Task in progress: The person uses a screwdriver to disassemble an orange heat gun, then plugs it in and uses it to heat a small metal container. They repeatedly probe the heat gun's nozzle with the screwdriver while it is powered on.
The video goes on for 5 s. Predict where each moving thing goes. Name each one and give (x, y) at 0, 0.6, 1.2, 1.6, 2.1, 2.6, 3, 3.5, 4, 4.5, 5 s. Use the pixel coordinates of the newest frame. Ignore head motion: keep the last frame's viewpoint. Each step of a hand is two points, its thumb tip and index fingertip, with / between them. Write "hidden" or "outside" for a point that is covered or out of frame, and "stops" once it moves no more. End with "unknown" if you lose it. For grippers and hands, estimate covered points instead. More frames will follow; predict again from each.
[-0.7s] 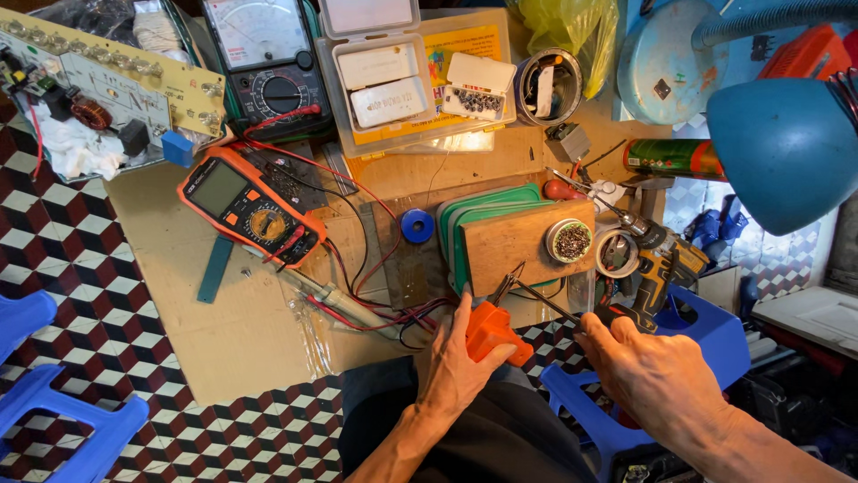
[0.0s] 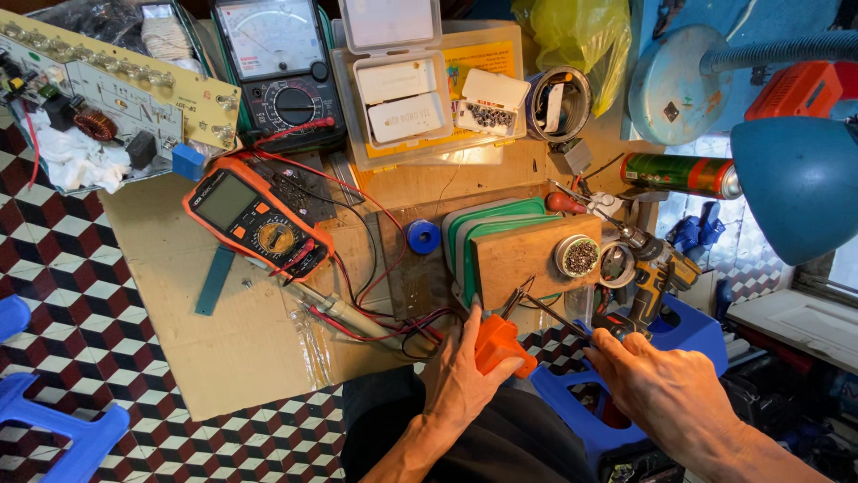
orange soldering gun: (499, 343) (498, 340) (499, 340) (501, 345) (554, 377) (671, 354) (724, 380) (719, 382) (720, 382) (698, 369) (652, 373)
purple-handled screwdriver: (582, 331) (579, 331) (581, 331) (588, 325) (598, 295) hidden hidden hidden hidden hidden (580, 271)
left hand: (521, 364)/(471, 304) (519, 360)/(470, 300) (519, 359)/(471, 300) (523, 362)/(469, 294) (580, 394)/(522, 343) (727, 372)/(645, 334) (809, 446)/(721, 363) (787, 442)/(721, 363) (793, 439)/(728, 368) (800, 440)/(718, 365) outside
right hand: (598, 366)/(596, 330) (591, 359)/(594, 334) (587, 355)/(594, 334) (594, 346)/(612, 346) (616, 320)/(610, 313) (679, 367)/(691, 321) (688, 348)/(668, 302) (678, 354)/(664, 300) (654, 358)/(665, 305) (621, 356)/(640, 302) (635, 350)/(633, 314)

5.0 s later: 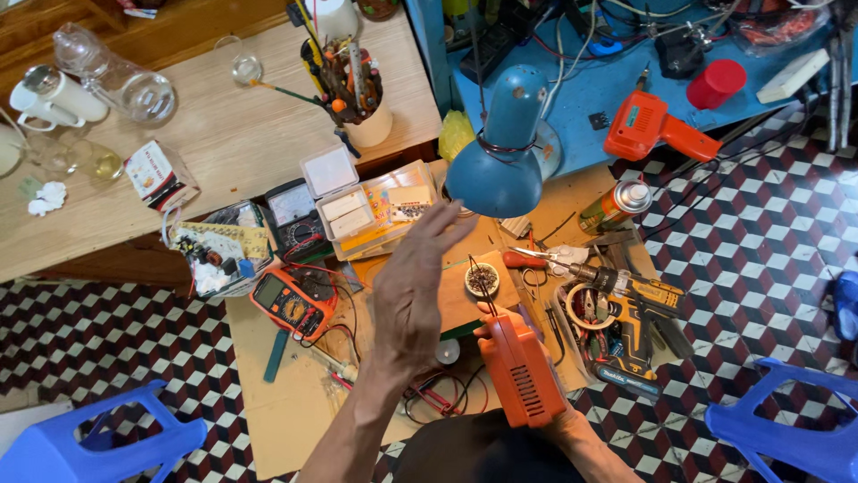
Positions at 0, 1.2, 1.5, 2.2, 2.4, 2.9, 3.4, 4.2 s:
orange soldering gun: (520, 369) (551, 347) (577, 338) (547, 334) (547, 335) (553, 339) (549, 336) (546, 335)
left hand: (431, 252)/(463, 232) (403, 250)/(433, 231) (441, 302)/(412, 271) (447, 324)/(415, 284) stops
right hand: (494, 346)/(487, 317) (524, 361)/(515, 338) (543, 345)/(547, 326) (519, 347)/(516, 327) (521, 346)/(516, 327) (534, 360)/(518, 345) (512, 339)/(516, 324) (507, 338)/(514, 320)

